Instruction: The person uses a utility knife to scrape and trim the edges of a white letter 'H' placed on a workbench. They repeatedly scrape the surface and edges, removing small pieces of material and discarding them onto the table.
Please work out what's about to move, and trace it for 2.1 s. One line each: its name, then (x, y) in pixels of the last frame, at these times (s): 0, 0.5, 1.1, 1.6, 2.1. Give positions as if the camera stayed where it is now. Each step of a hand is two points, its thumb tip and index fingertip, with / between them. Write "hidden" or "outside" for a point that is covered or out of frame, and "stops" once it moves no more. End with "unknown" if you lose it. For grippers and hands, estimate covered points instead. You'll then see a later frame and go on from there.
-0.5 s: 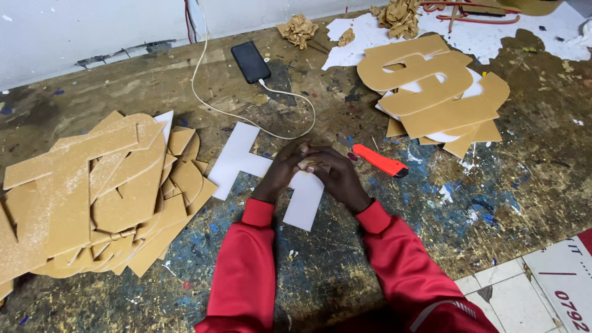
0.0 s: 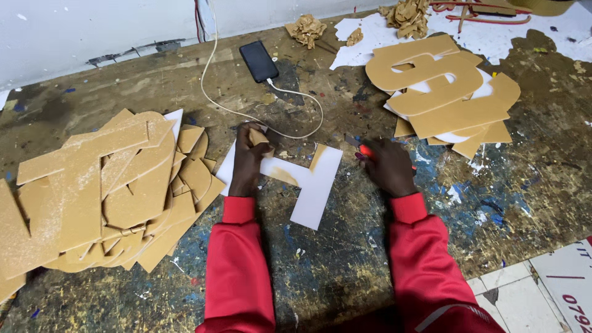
orange utility knife: (387, 160) (365, 177) (359, 182) stops
small wad of peeled brown backing paper: (259, 140) (295, 166) (296, 172) stops
left hand: (268, 143)/(257, 128) (307, 172)/(311, 164) (306, 179)/(313, 172) stops
right hand: (361, 161)/(363, 141) (330, 180)/(321, 174) (329, 190)/(321, 182) (329, 189)/(326, 184) (334, 188)/(326, 180)

